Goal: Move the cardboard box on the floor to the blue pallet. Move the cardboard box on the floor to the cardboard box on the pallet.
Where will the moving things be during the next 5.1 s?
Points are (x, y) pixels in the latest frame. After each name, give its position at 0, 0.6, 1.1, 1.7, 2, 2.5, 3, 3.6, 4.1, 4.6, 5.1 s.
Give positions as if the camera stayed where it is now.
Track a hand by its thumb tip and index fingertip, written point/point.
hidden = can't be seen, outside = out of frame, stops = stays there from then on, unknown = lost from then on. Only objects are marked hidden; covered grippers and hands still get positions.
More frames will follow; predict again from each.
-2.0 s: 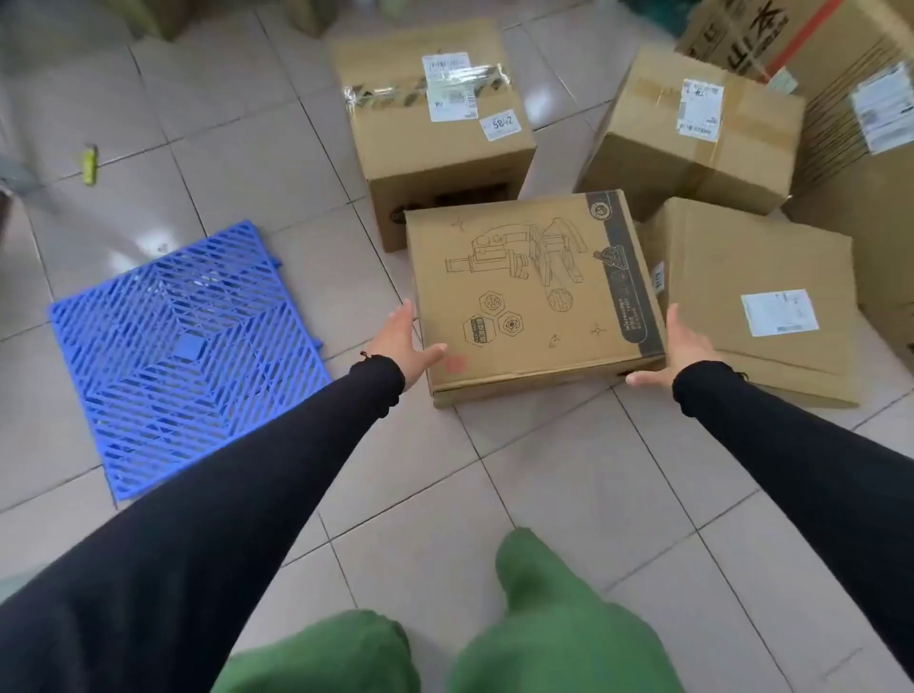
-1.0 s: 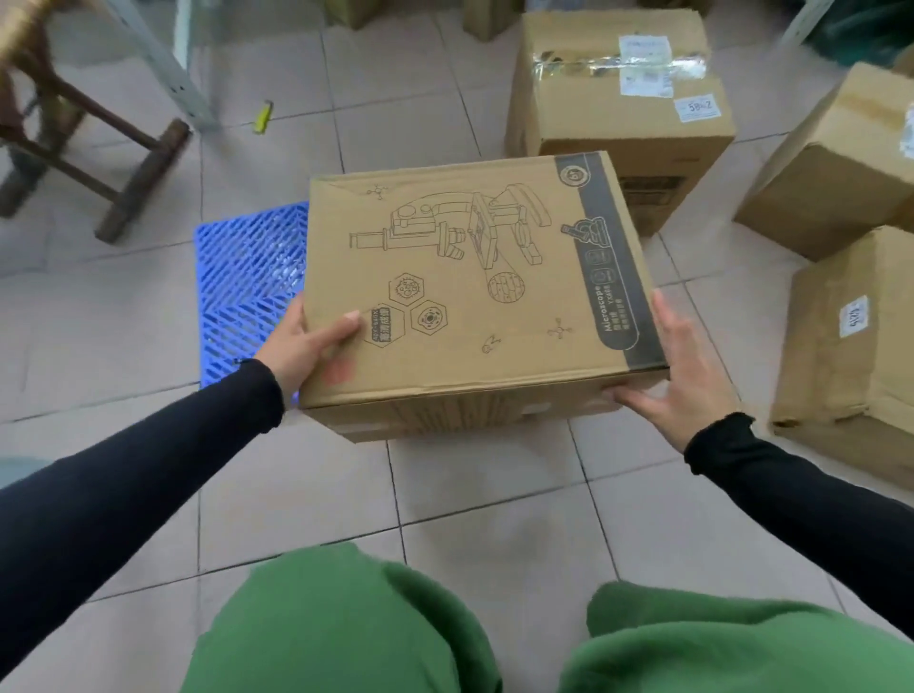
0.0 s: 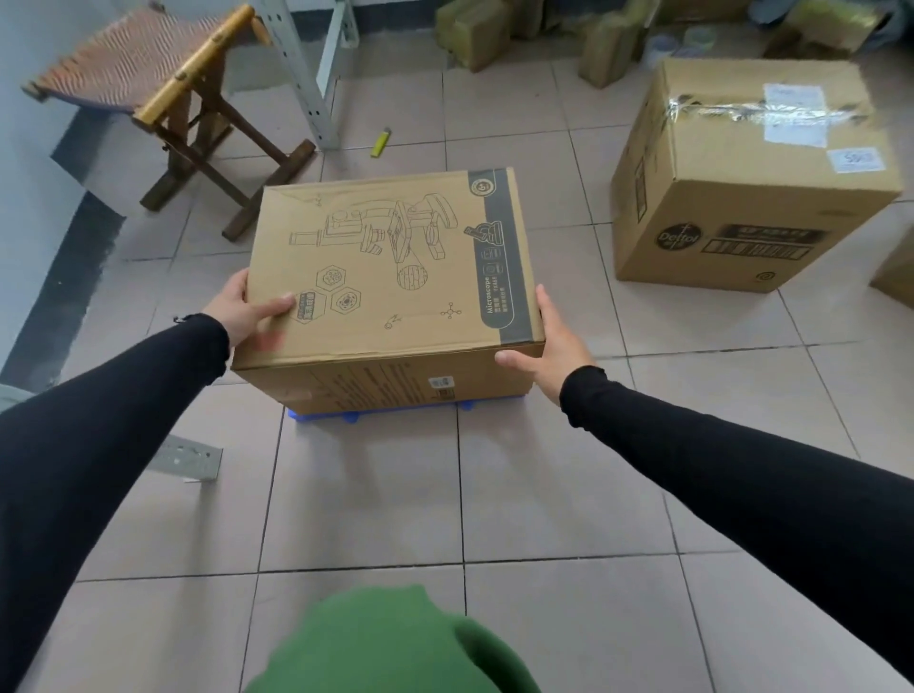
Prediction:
cardboard box with microscope drawing: (388, 286) (395, 361) stops
worn flat cardboard box with barcode: (898, 269) (898, 269) (898, 269) outside outside outside (642, 44) (374, 189) (373, 208) (358, 221) (358, 221)
left hand: (304, 300)/(268, 277) (660, 287)/(675, 224) outside outside outside outside (563, 57)/outside (258, 180)/(204, 152) (273, 221)/(192, 133) (711, 136)/(702, 75) outside
right hand: (496, 355)/(540, 287) (831, 366)/(869, 292) outside outside outside outside (900, 169)/outside (514, 278)/(580, 218) (533, 307)/(572, 241) (879, 263)/outside outside

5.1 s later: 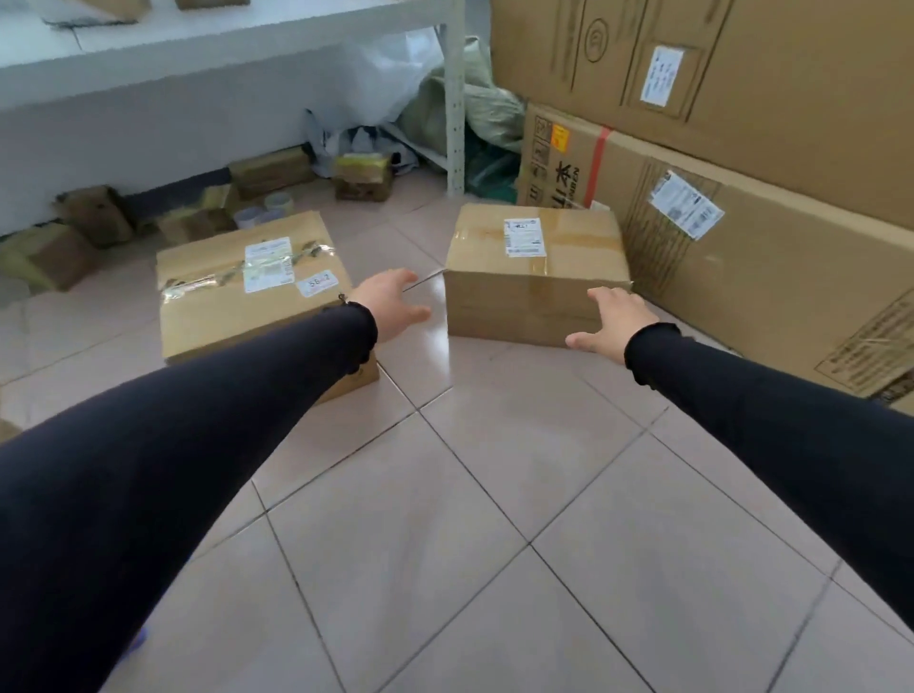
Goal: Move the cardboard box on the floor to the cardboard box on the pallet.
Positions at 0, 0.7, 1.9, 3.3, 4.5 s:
cardboard box with brown tape: (537, 272) (532, 272) (327, 122) hidden hidden
left hand: (430, 308)/(412, 274) (478, 288)/(442, 261) (133, 133)/(126, 139) unknown
right hand: (564, 336)/(594, 291) (603, 315)/(639, 281) (434, 170)/(517, 122) outside (349, 334)/(367, 298)

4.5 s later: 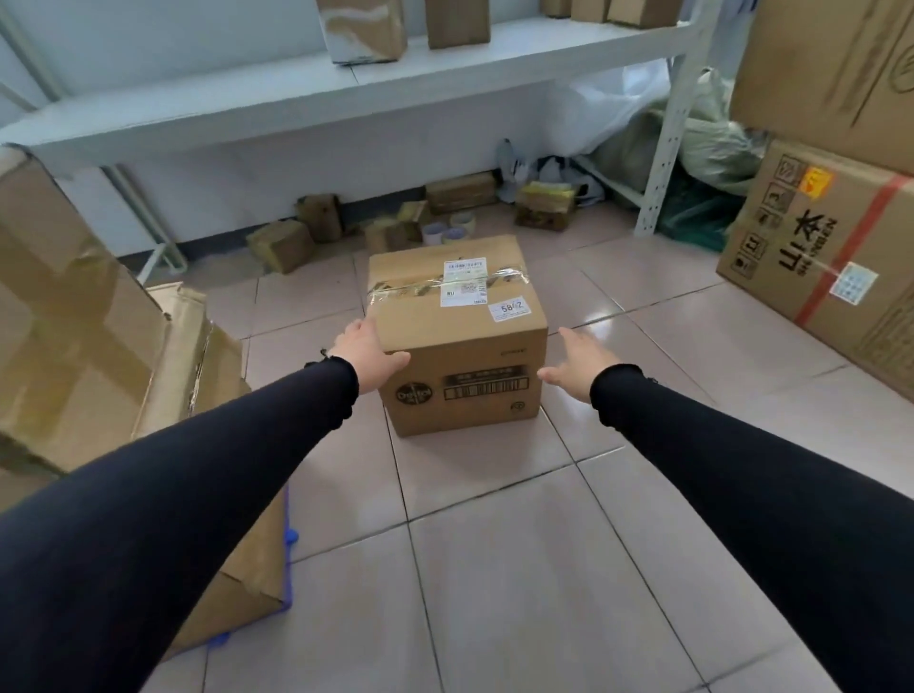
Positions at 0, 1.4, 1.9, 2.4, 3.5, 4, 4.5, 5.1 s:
worn flat cardboard box with barcode: (193, 372) (193, 372) (193, 372) (193, 372) (193, 372) (193, 372) (22, 577) outside
Dettol cardboard box: (457, 333) outside hidden outside outside stops
right hand: (538, 371)/(559, 335) outside unknown

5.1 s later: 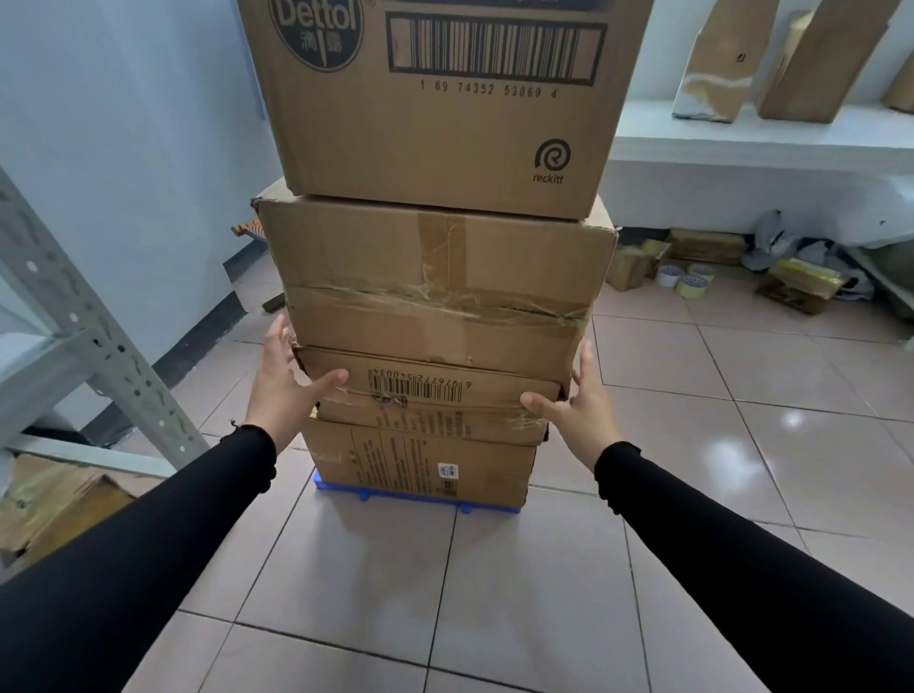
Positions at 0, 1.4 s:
left hand: (348, 372)/(290, 318) (355, 434)/(329, 410)
right hand: (520, 394)/(574, 343) (519, 438)/(536, 409)

